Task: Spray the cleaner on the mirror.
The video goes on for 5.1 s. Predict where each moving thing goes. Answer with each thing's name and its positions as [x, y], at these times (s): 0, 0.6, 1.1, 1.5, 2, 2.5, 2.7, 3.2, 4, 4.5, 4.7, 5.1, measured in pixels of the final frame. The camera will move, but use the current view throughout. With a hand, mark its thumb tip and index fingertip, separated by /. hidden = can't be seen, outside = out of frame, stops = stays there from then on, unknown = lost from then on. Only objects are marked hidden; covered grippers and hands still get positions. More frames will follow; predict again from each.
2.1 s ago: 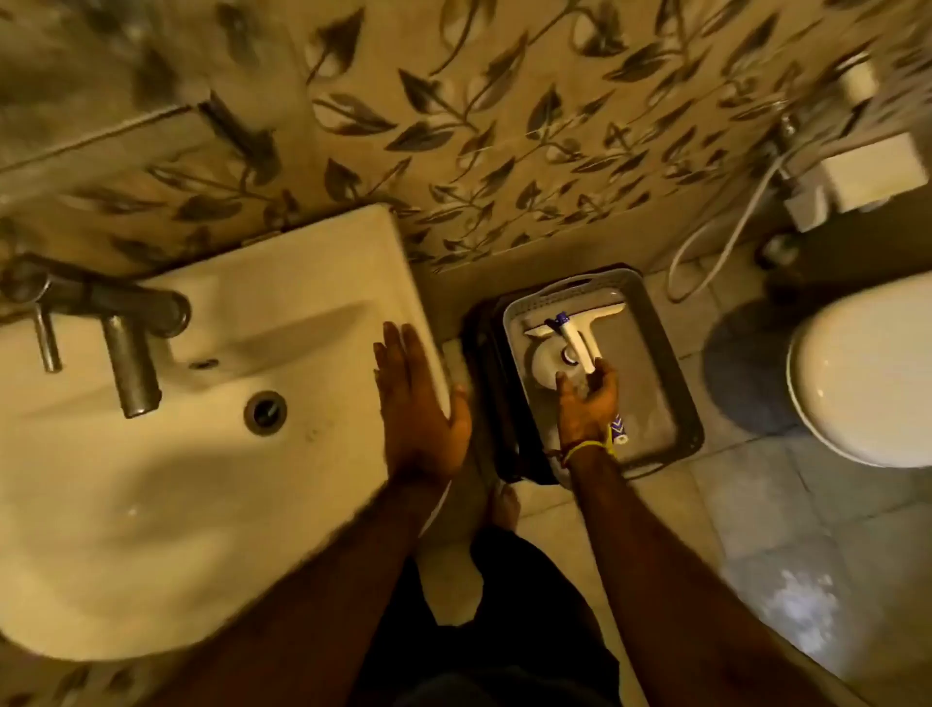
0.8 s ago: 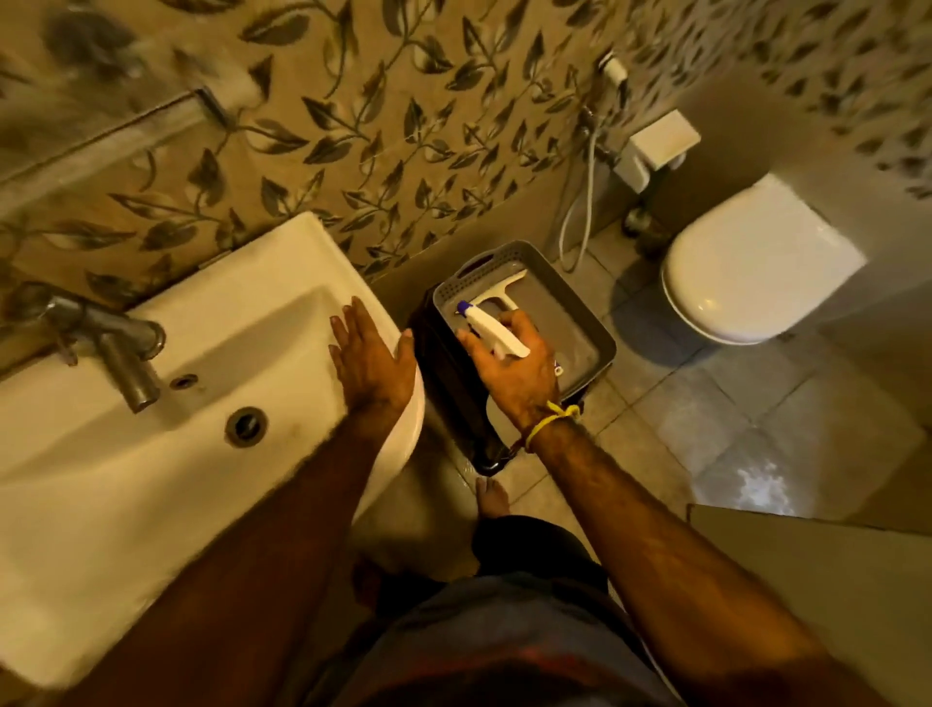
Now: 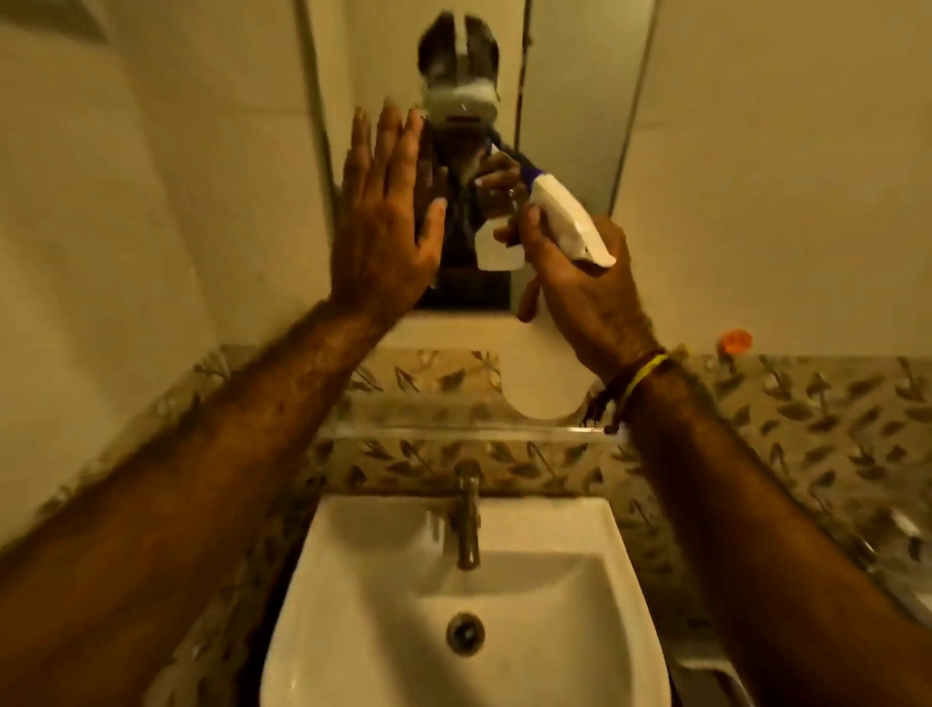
white spray bottle with blue nozzle: [550, 328] [527, 102] [533, 72] [660, 54] [588, 87] [428, 146] [461, 145] [629, 134] [423, 197] [439, 283] [456, 282] [543, 211]
left hand: [437, 196]/[405, 119] outside [373, 11]/outside [374, 30]/outside [370, 28]/outside [361, 43]/outside [368, 44]/outside [363, 41]/outside [338, 101]/[297, 32] [339, 102]/[299, 36] [344, 101]/[300, 36] [349, 101]/[299, 40]
right hand: [526, 215]/[521, 206] outside outside outside outside outside outside outside [354, 51]/[378, 51] [372, 177]/[383, 175] [397, 169]/[409, 163] [537, 56]/[535, 68]

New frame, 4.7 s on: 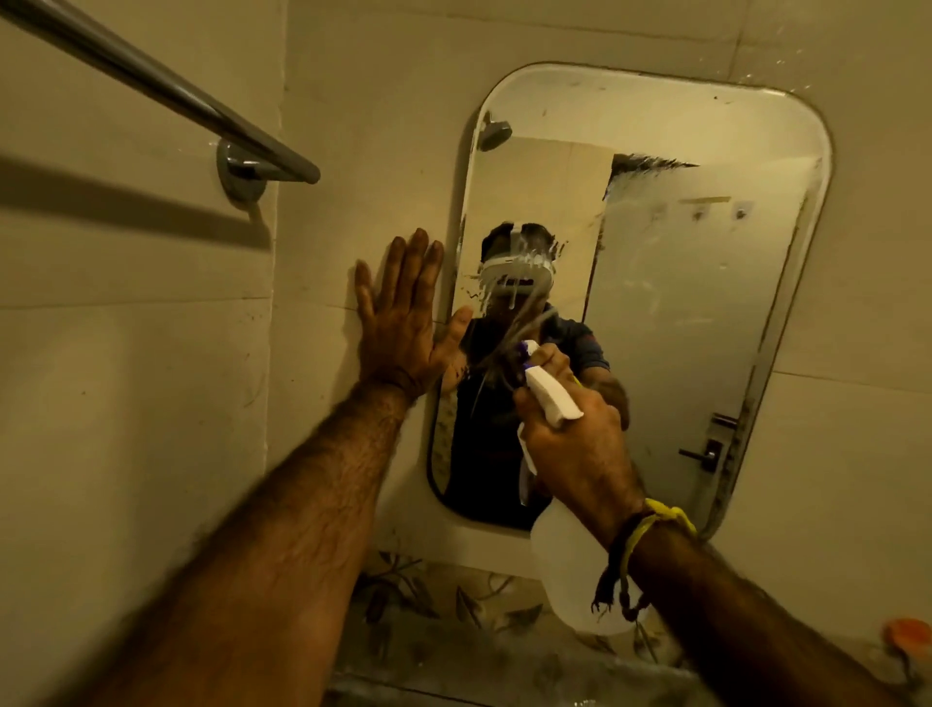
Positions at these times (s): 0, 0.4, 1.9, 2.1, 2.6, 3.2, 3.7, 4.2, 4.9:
white spray bottle with blue nozzle: [574, 525] [712, 477] [694, 547] [747, 562] [680, 601] [529, 614] outside [706, 631] outside
left hand: [463, 306]/[432, 249] [468, 307]/[430, 252] [473, 318]/[433, 271] [474, 317]/[431, 273] [465, 370]/[424, 322] [450, 363]/[425, 317] [474, 369]/[434, 317] [469, 370]/[431, 332] [454, 422]/[418, 369]
right hand: [519, 387]/[526, 377] [704, 313]/[708, 328] [656, 395]/[663, 402] [742, 402]/[745, 406] [636, 436]/[641, 443] [485, 465]/[492, 475] [558, 539]/[564, 552] [664, 454]/[670, 465] [682, 549]/[689, 561]

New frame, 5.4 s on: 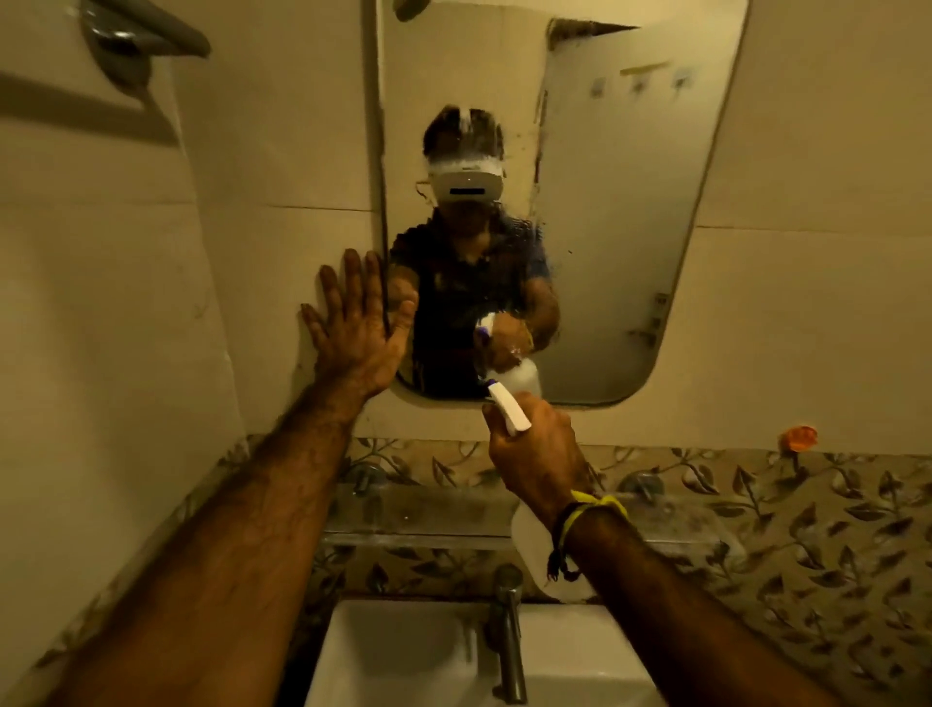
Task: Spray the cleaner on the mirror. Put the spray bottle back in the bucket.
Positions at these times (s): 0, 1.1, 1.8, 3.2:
white spray bottle with blue nozzle: [536, 518] [642, 447] [758, 564] outside
left hand: [407, 302]/[365, 258] [411, 301]/[367, 260] [560, 374]/[525, 313] outside
right hand: [488, 406]/[496, 419] [605, 312]/[615, 326] [712, 400]/[707, 400] outside

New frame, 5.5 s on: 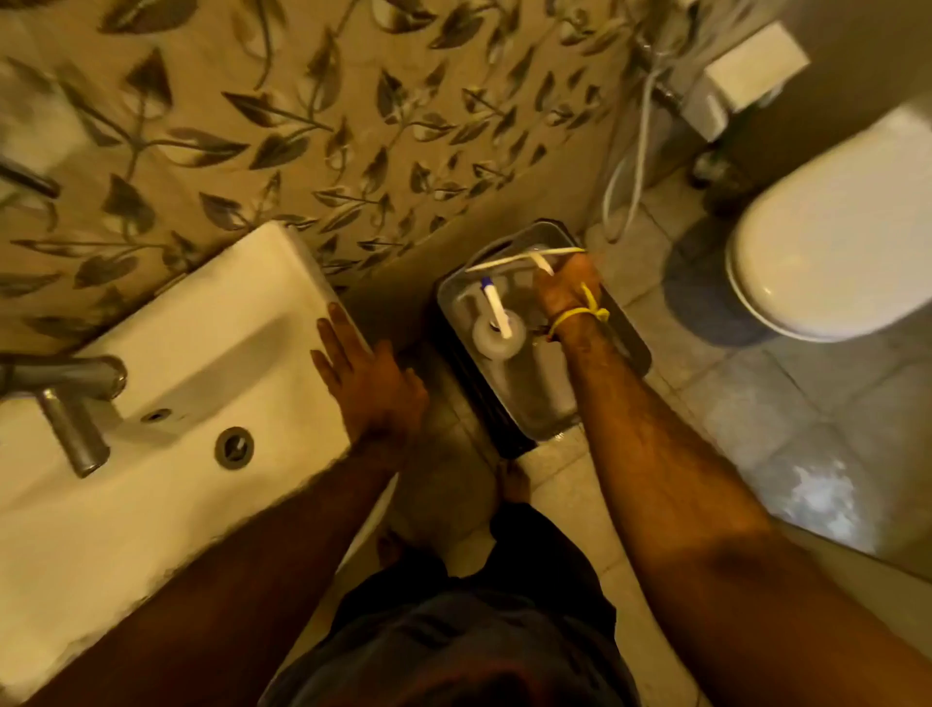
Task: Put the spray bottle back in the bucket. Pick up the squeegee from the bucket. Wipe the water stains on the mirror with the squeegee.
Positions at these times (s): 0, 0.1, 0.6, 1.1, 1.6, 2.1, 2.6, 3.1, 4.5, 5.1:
white squeegee with blue patterned handle: [543, 267] [546, 267] [385, 304] hidden hidden hidden hidden hidden hidden hidden
left hand: [407, 378]/[388, 358] [410, 376]/[389, 368] [331, 421]/[287, 367] outside unknown
right hand: [542, 269]/[561, 267] [544, 268]/[557, 273] [379, 347]/[388, 332] outside unknown

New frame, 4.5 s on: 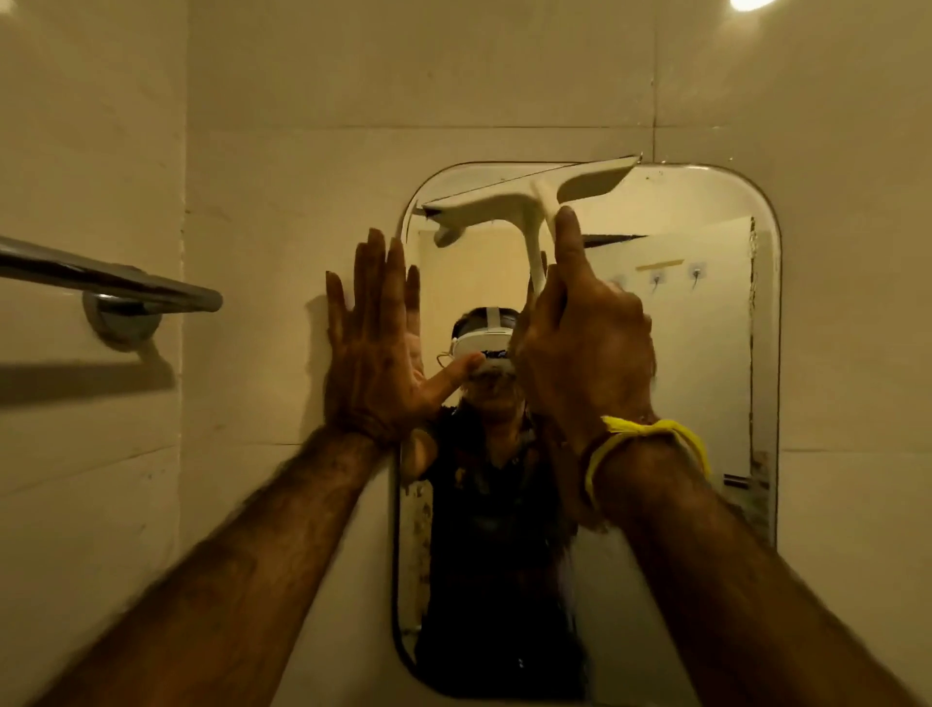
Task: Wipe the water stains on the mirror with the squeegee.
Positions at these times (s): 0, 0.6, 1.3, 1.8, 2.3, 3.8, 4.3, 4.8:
white squeegee with blue patterned handle: [549, 211] [568, 283] [663, 228] [718, 255] [723, 283] [659, 323] [634, 273] [544, 246]
left hand: [477, 347]/[391, 247] [486, 352]/[421, 253] [492, 367]/[469, 283] [490, 366]/[473, 285] [489, 367]/[471, 287] [502, 392]/[465, 277] [492, 398]/[443, 285] [418, 380]/[372, 312]
right hand: [551, 275]/[581, 197] [544, 356]/[594, 288] [642, 272]/[698, 204] [688, 298]/[747, 237] [695, 325]/[753, 268] [651, 331]/[658, 299] [626, 289]/[625, 261] [540, 300]/[548, 223]

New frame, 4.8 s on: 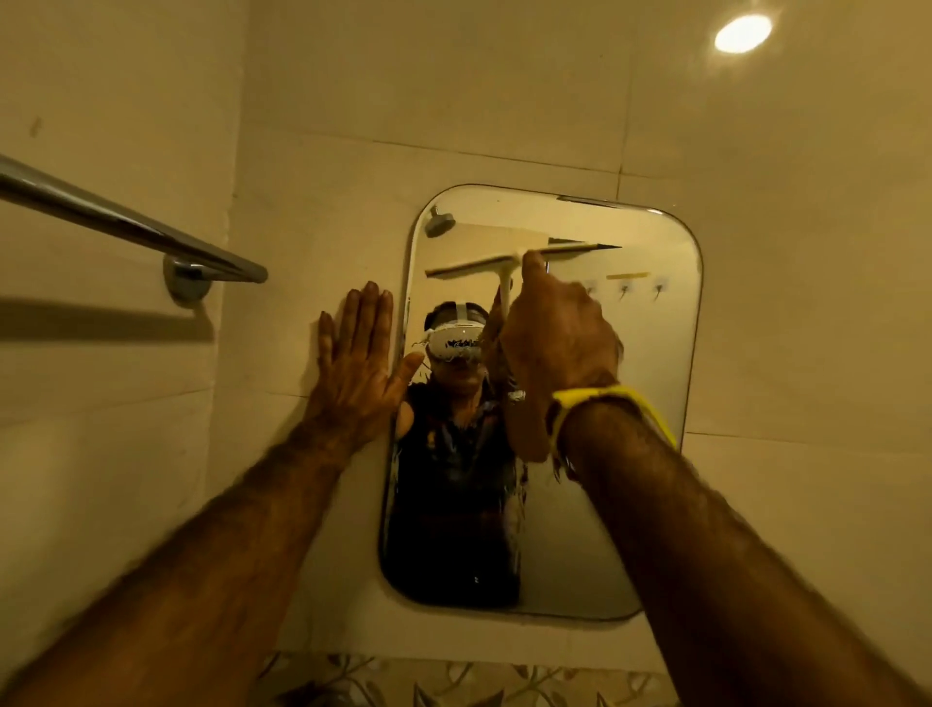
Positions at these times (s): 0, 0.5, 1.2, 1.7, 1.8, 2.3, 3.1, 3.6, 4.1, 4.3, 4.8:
white squeegee with blue patterned handle: [526, 262] [487, 254] [490, 353] [532, 384] [543, 346] [613, 341] [667, 405] [640, 370] [588, 361] [544, 428] [483, 411]
left hand: [416, 355]/[383, 296] [410, 354]/[382, 299] [437, 419]/[384, 300] [455, 443]/[396, 317] [460, 445]/[398, 323] [484, 443]/[411, 326] [488, 446]/[414, 329] [476, 456]/[409, 336] [460, 470]/[404, 338] [436, 479]/[387, 346] [422, 489]/[376, 352]
right hand: [519, 302]/[530, 245] [487, 290]/[491, 232] [491, 400]/[506, 337] [525, 441]/[546, 383] [533, 392]/[555, 336] [598, 375]/[620, 324] [661, 424]/[667, 388] [633, 385]/[646, 356] [582, 372]/[590, 344] [544, 465]/[557, 410] [484, 452]/[491, 395]

